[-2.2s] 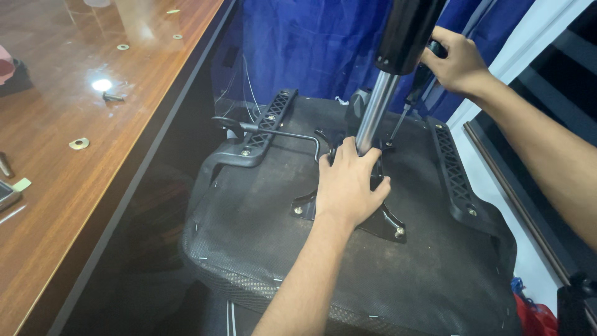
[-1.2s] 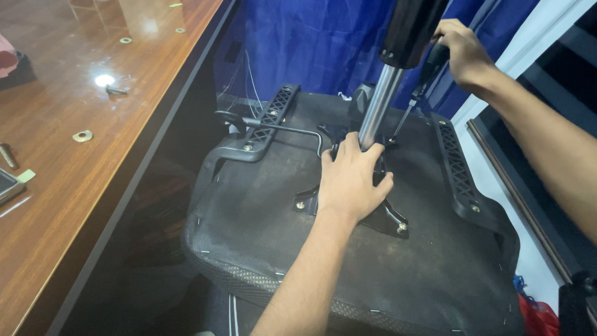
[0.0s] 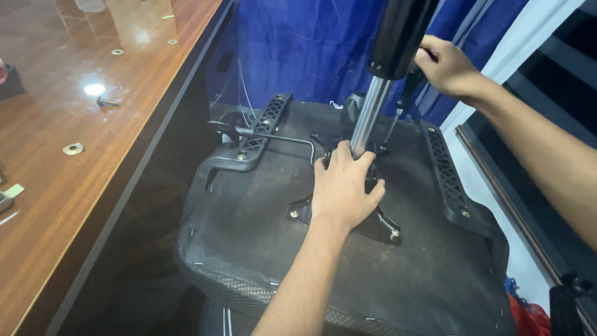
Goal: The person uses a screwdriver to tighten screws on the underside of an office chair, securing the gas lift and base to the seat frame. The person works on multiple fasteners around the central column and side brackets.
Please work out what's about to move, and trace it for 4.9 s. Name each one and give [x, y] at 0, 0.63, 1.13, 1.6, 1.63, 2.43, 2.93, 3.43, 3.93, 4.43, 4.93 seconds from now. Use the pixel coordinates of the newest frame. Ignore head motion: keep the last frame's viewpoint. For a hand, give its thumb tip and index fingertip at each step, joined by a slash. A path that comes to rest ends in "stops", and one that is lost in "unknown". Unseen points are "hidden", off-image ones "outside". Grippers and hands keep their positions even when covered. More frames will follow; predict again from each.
left hand: [380, 185]/[369, 160] [380, 185]/[370, 159] [379, 185]/[369, 161] [380, 185]/[369, 159] [380, 185]/[369, 159] [380, 183]/[368, 161] [380, 183]/[370, 159] [380, 184]/[369, 160] [381, 183]/[369, 157] [381, 183]/[372, 137] [381, 184]/[372, 158]
right hand: [421, 54]/[411, 54] [417, 60]/[418, 50] [417, 65]/[406, 50] [402, 61]/[411, 49] [401, 61]/[412, 46] [415, 60]/[416, 43] [418, 61]/[420, 55] [410, 49]/[432, 67] [430, 43]/[442, 71] [424, 55]/[417, 56] [401, 64]/[416, 60]

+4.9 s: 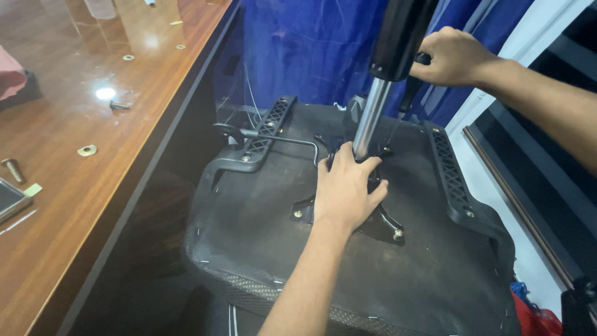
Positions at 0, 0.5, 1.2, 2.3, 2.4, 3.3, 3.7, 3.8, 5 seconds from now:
black-handled screwdriver: [409, 93] [411, 95] [413, 96] [395, 109] [395, 119] [394, 130] [396, 131] [399, 132] [406, 101]
silver bolt: [119, 105] [119, 105] [119, 105] [119, 105] [119, 105] [187, 85] [210, 79] [283, 103] hidden
left hand: [385, 185]/[375, 160] [385, 185]/[376, 159] [385, 185]/[375, 160] [360, 158]/[348, 123] [353, 158]/[350, 126] [122, 114]/[104, 102] [216, 87]/[202, 83] [286, 102]/[276, 97] [315, 118]/[315, 117]
right hand: [404, 66]/[420, 62] [411, 63]/[416, 67] [414, 57]/[424, 69] [414, 111]/[399, 120] [411, 118]/[390, 130] [407, 127]/[391, 136] [406, 130]/[391, 134] [410, 131]/[395, 133] [416, 95]/[413, 106]

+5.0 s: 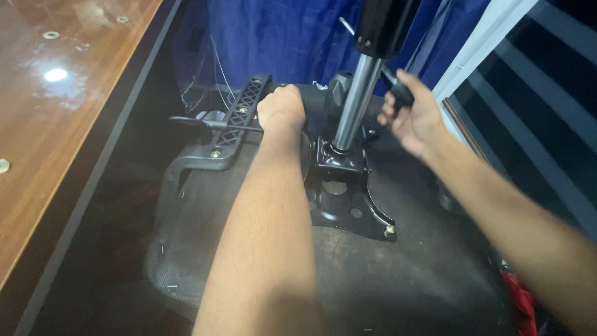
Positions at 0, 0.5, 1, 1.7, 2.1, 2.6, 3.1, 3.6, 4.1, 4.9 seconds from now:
black-handled screwdriver: [390, 80] [337, 40] [319, 32] [325, 27] [319, 35] [320, 41] [318, 42] [314, 52] [320, 50] [329, 44]
left hand: [290, 101]/[290, 100] [290, 106]/[290, 103] [290, 109]/[290, 103] [289, 109]/[286, 101] [287, 108]/[286, 102] [288, 110]/[287, 103] [288, 110]/[287, 102] [319, 84]/[305, 59] [273, 102]/[272, 94] [291, 117]/[279, 97]
right hand: [401, 73]/[397, 86] outside/[349, 14] [311, 8]/[326, 0] [315, 3]/outside [306, 22]/outside [305, 27]/outside [304, 32]/outside [303, 48]/[314, 5] [310, 34]/outside [328, 23]/outside

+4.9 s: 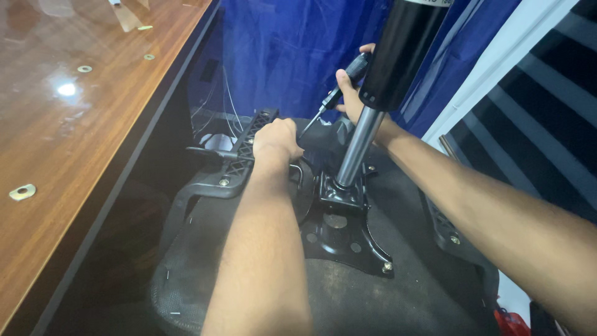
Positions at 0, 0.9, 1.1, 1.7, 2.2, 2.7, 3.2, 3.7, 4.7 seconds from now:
left hand: [298, 153]/[288, 134] [291, 147]/[285, 135] [295, 143]/[290, 133] [309, 151]/[300, 139] [303, 151]/[296, 136] [299, 152]/[296, 137] [292, 140]/[294, 132] [305, 151]/[293, 136] [302, 149]/[295, 139]
right hand: [337, 74]/[357, 49] [337, 77]/[357, 55] [335, 74]/[355, 51] [339, 76]/[359, 50] [338, 75]/[359, 45] [335, 74]/[349, 47] [333, 80]/[345, 49] [337, 78]/[349, 48] [333, 72]/[337, 46]

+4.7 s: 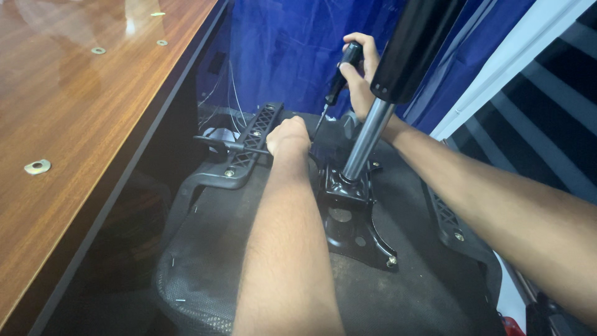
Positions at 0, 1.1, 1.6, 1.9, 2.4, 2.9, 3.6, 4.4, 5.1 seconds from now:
black-handled screwdriver: [337, 87] [338, 89] [331, 92] [333, 97] [334, 101] stops
left hand: [307, 143]/[300, 132] [305, 141]/[302, 131] [312, 148]/[309, 146] [314, 149]/[308, 145] [311, 149]/[310, 147] [286, 137]/[274, 146] [306, 167]/[269, 162] [289, 148]/[279, 137] [302, 151]/[292, 136]
right hand: [341, 66]/[347, 40] [342, 67]/[347, 39] [340, 69]/[341, 49] [342, 66]/[344, 45] [343, 72]/[347, 52] [345, 72]/[355, 54] [343, 73]/[354, 58] [350, 75]/[361, 58] [351, 75]/[361, 59]

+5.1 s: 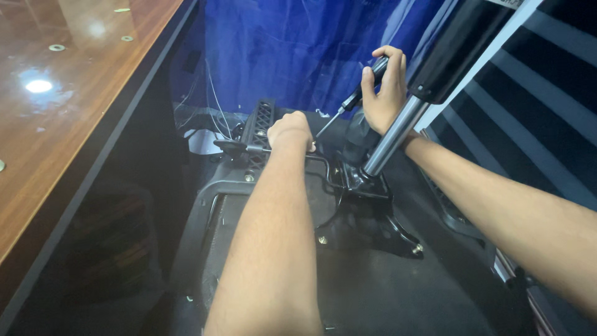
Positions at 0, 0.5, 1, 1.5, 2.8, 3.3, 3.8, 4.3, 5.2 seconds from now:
black-handled screwdriver: [354, 97] [347, 83] [348, 76] [342, 83] [348, 86] [348, 86] [350, 85] stops
left hand: [313, 148]/[300, 132] [305, 135]/[304, 129] [305, 140]/[302, 131] [308, 146]/[301, 135] [308, 139]/[302, 130] [313, 143]/[309, 137] [309, 139]/[308, 127] [308, 131]/[312, 127] [315, 141]/[309, 128]
right hand: [367, 70]/[378, 54] [342, 57]/[366, 26] [359, 48]/[374, 23] [350, 55]/[361, 30] [360, 55]/[368, 44] [362, 55]/[368, 47] [366, 54]/[372, 45] [365, 56]/[370, 49] [363, 55]/[369, 42]

